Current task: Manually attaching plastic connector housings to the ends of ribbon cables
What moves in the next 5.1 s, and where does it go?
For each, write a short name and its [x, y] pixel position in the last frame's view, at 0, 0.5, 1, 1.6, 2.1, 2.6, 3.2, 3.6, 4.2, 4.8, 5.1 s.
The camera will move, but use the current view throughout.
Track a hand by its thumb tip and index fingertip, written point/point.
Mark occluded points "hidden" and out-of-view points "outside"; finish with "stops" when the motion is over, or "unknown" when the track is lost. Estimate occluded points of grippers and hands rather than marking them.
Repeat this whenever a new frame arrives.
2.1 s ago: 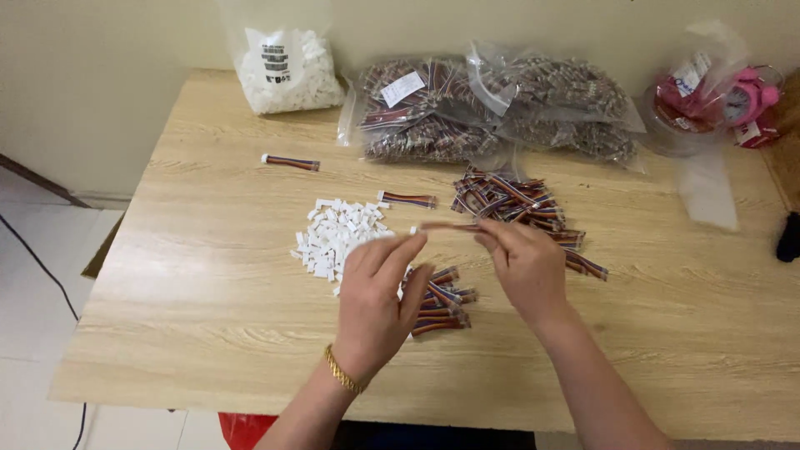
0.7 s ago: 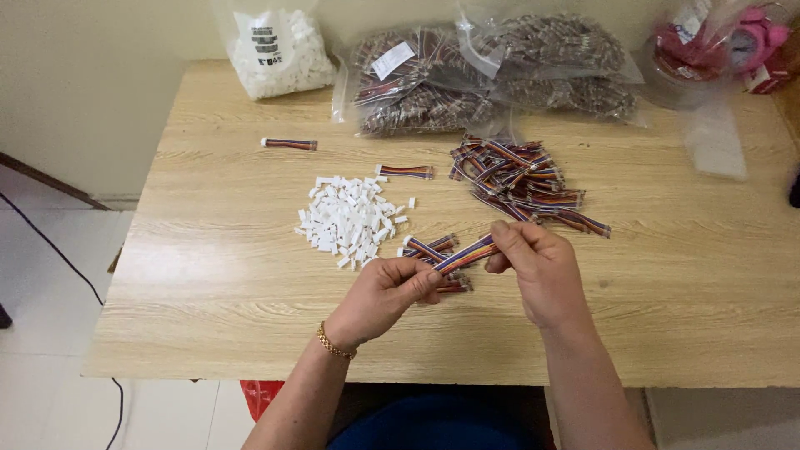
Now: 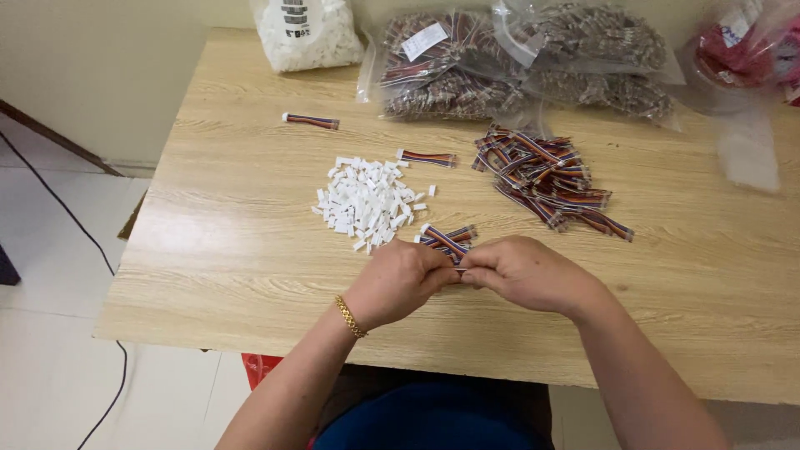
left hand: [454, 274]/[451, 275] [450, 264]/[450, 276] [450, 265]/[448, 268] [449, 264]/[444, 276] [436, 258]/[441, 269] [438, 251]/[439, 267] [456, 255]/[452, 270] [454, 264]/[451, 276] [445, 245]/[444, 272] [446, 252]/[444, 265] [444, 254]/[441, 261]
right hand: [462, 277]/[463, 282] [462, 271]/[465, 283] [462, 269]/[464, 277] [461, 275]/[462, 282] [477, 275]/[480, 285] [491, 278]/[493, 287] [467, 273]/[469, 281] [459, 279]/[466, 289] [458, 273]/[464, 284] [452, 267]/[456, 281] [450, 267]/[450, 276]

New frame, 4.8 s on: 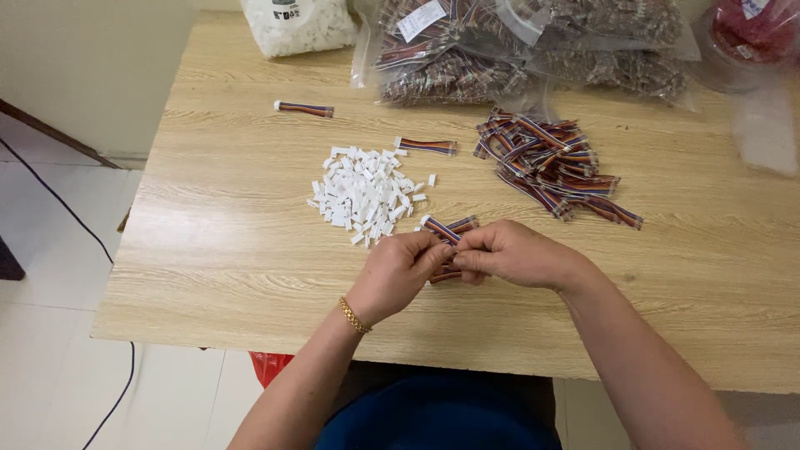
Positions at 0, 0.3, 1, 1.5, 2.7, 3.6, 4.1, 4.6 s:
multicolored ribbon cable: [458, 254] [455, 253] [453, 255] [457, 232] [439, 265] stops
white plastic connector housing: [432, 180] [432, 180] [432, 180] [432, 180] [422, 256] stops
left hand: [447, 245]/[445, 258] [445, 246]/[442, 254] [447, 252]/[446, 249] [445, 191]/[440, 183] [416, 256]/[425, 243] stops
right hand: [453, 260]/[458, 275] [451, 260]/[452, 269] [447, 261]/[452, 273] [461, 241]/[462, 254] [440, 271]/[443, 285] stops

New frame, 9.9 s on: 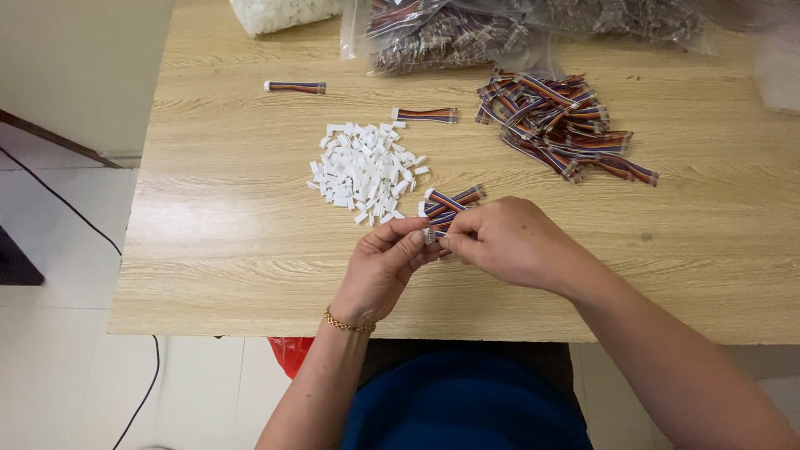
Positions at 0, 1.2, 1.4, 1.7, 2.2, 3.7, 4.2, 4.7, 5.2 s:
left hand: [422, 234]/[427, 220] [422, 239]/[427, 227] [421, 238]/[428, 226] [418, 239]/[426, 228] [420, 237]/[429, 227] [429, 238]/[432, 226] [433, 237]/[435, 222] [436, 236]/[436, 221] [438, 232]/[438, 221]

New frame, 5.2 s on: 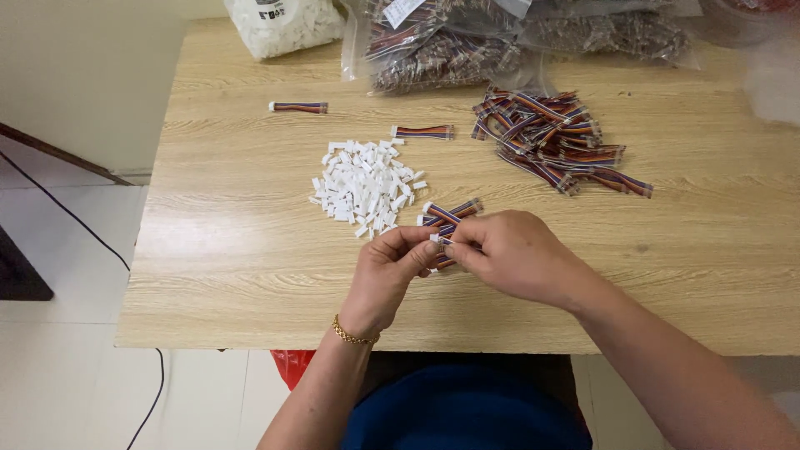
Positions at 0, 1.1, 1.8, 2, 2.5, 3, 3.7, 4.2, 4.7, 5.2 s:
multicolored ribbon cable: [446, 241] [445, 244] [449, 244] [450, 244] [475, 242] [484, 252] [451, 273] [452, 266] [450, 256] [451, 245]
white plastic connector housing: [435, 239] [434, 243] [439, 242] [439, 240] [461, 239] [468, 247] [442, 265] [443, 260] [440, 249] [441, 241]
left hand: [435, 245]/[435, 234] [434, 249]/[435, 237] [437, 247]/[440, 238] [439, 247]/[440, 235] [466, 246]/[466, 237] [482, 255]/[482, 242] [446, 273]/[445, 260] [445, 266]/[447, 251] [440, 257]/[445, 245] [443, 247]/[446, 235]
right hand: [455, 254]/[465, 260] [457, 251]/[467, 263] [455, 251]/[456, 255] [456, 254]/[455, 258] [483, 252]/[482, 255] [492, 260]/[496, 268] [458, 282]/[461, 291] [458, 270]/[459, 281] [455, 260]/[454, 265] [458, 250]/[457, 252]

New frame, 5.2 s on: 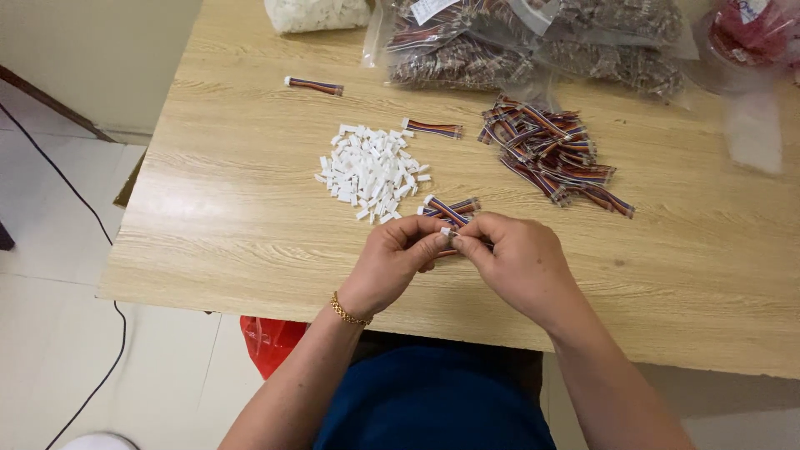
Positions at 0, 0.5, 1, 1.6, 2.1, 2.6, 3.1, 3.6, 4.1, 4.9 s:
left hand: [447, 236]/[450, 226] [443, 241]/[448, 236] [441, 243]/[444, 238] [434, 241]/[440, 238] [438, 243]/[443, 238] [435, 240]/[441, 236] [437, 243]/[442, 236] [439, 245]/[442, 239] [438, 242]/[442, 236] [434, 236]/[437, 207]
right hand: [462, 240]/[461, 242] [461, 250]/[465, 247] [460, 245]/[461, 245] [461, 244]/[460, 239] [463, 245]/[460, 244] [455, 243]/[447, 245] [453, 250]/[453, 256] [456, 250]/[461, 260] [455, 256]/[458, 257] [453, 234]/[450, 246]

